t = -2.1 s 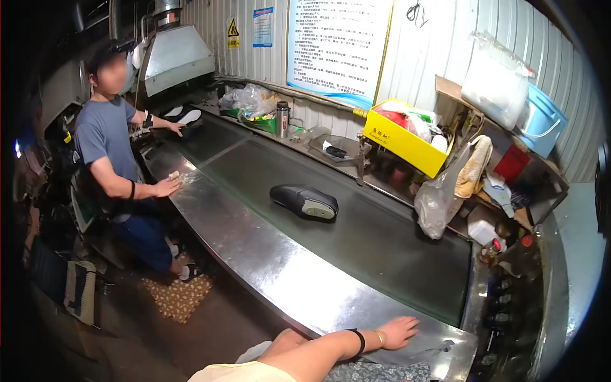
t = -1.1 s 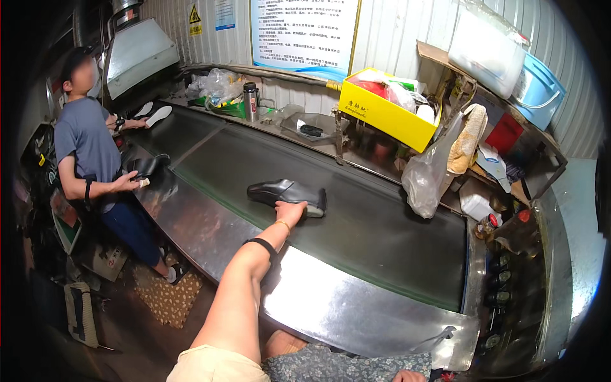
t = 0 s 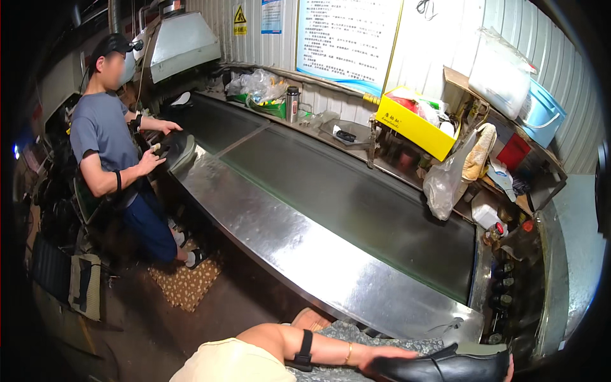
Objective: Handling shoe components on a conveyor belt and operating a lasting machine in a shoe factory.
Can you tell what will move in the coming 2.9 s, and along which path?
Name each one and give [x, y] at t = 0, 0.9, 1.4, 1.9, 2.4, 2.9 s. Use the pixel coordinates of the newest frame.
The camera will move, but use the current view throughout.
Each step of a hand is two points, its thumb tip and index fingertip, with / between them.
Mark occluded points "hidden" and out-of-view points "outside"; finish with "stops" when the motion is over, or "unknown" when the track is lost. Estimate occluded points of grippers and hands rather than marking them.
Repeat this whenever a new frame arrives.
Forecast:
black leather shoe on a last: [449, 366] outside outside outside outside outside
left hand: [417, 352]/[420, 369] outside/[454, 374] outside/[443, 374] outside/[438, 375] [414, 372]/[420, 350] [446, 345]/[442, 359]
right hand: [502, 381]/[512, 358] outside outside/[409, 381] outside outside/[417, 381] outside

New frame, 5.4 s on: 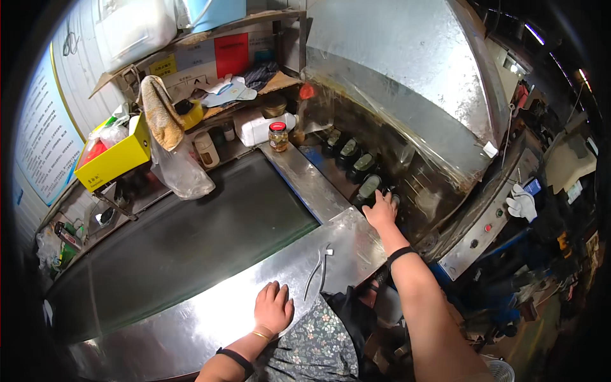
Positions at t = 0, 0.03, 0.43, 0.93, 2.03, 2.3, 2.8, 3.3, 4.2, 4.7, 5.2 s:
left hand: [291, 302]/[286, 288] [290, 303]/[285, 288] [294, 305]/[290, 289] [293, 300]/[288, 284] [269, 322]/[269, 307] [269, 323]/[268, 308] [264, 327]/[264, 312] [263, 329]/[263, 314] [260, 331]/[261, 316] [259, 331]/[260, 316] [291, 355]/[293, 348]
right hand: [368, 206]/[382, 189] [368, 211]/[381, 191] [386, 204]/[405, 194] [350, 337]/[347, 332] [338, 332]/[340, 324] [339, 333]/[340, 324] [322, 356]/[314, 341] [316, 374]/[297, 374] [377, 368]/[364, 368] [403, 353]/[393, 353] [402, 349]/[402, 336]

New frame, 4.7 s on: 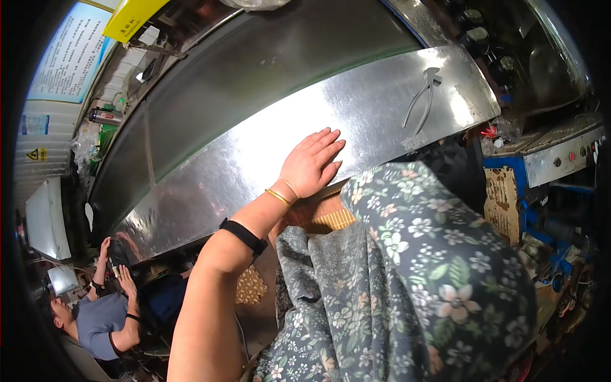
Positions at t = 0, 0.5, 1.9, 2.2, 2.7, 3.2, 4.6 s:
left hand: [337, 164]/[342, 143] [372, 204]/[373, 195] [462, 157]/[503, 98] [410, 210]/[416, 178] [391, 211]/[392, 188] [368, 199]/[372, 205] [370, 234]/[364, 234]
right hand: [485, 242]/[472, 237] [503, 233]/[501, 216] [577, 265]/[572, 238] [496, 241]/[498, 238] [492, 206]/[496, 186] [450, 179]/[454, 171] [438, 158]/[442, 150]

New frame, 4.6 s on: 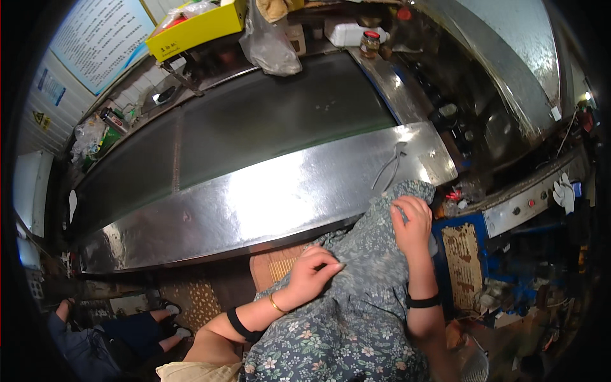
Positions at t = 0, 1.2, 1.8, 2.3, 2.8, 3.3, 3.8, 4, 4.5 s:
black leather shoe on a last: hidden hidden hidden hidden hidden [140, 232] [160, 220] [160, 228] [303, 233]
left hand: [337, 266]/[333, 266] [357, 253]/[359, 258] [357, 255]/[359, 252] [358, 266]/[363, 257] [305, 245]/[315, 237] [207, 230]/[182, 216] [173, 239]/[149, 218] [168, 242]/[148, 226] [305, 260]/[282, 215]
right hand: [394, 210]/[398, 204] [403, 203]/[403, 195] [404, 205]/[405, 197] [406, 207]/[406, 200] [408, 207]/[408, 201] [409, 208]/[410, 201] [408, 206]/[408, 201] [404, 208]/[405, 203] [394, 198]/[399, 161]

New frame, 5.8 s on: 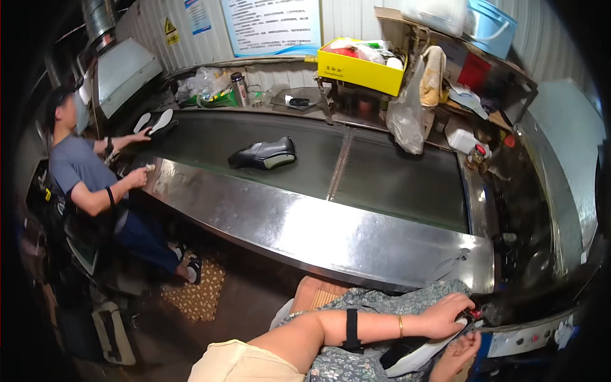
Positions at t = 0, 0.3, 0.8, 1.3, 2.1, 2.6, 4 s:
black leather shoe on a last: [425, 349] [424, 349] [437, 337] [434, 339] [428, 343] [428, 343] [432, 342]
left hand: [457, 325]/[469, 306] [457, 325]/[467, 309] [462, 325]/[469, 314] [464, 326]/[470, 314] [439, 327]/[446, 307] [439, 324]/[447, 305] [454, 310]/[455, 307]
right hand: [462, 340]/[474, 331] [461, 334]/[465, 329] [441, 345]/[439, 343] [449, 344]/[453, 341] [430, 343]/[420, 341] [418, 355]/[426, 345] [463, 313]/[457, 299]

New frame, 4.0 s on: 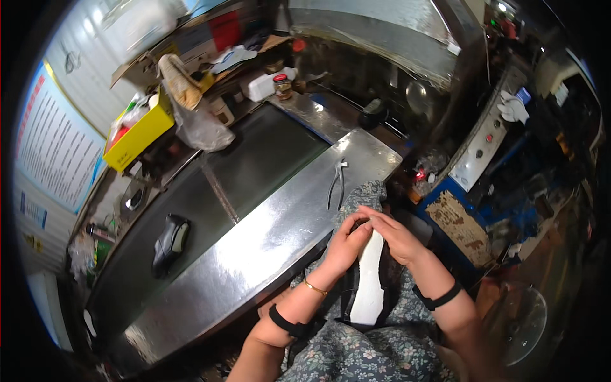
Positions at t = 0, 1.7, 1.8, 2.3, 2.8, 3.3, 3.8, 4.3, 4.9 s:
black leather shoe on a last: [368, 274] [420, 184] [408, 139] [384, 125] stops
black leather shoe on a last: [170, 245] [170, 245] [170, 245] [170, 245] [195, 226] [362, 241] [392, 273] [380, 259] [371, 271]
left hand: [366, 223]/[369, 216] [319, 255]/[321, 250] [314, 256]/[315, 252] [206, 262]/[192, 249] [197, 247]/[184, 248] [291, 276]/[322, 275] [379, 219]/[390, 232] [371, 224]/[364, 202] [367, 237]/[358, 214]
right hand: [378, 216]/[363, 209] [453, 214]/[450, 201] [415, 147]/[424, 138] [397, 213]/[391, 203] [401, 243]/[398, 239] [410, 215]/[384, 170] [389, 265]/[384, 233] [395, 245]/[392, 245] [374, 252]/[381, 242]

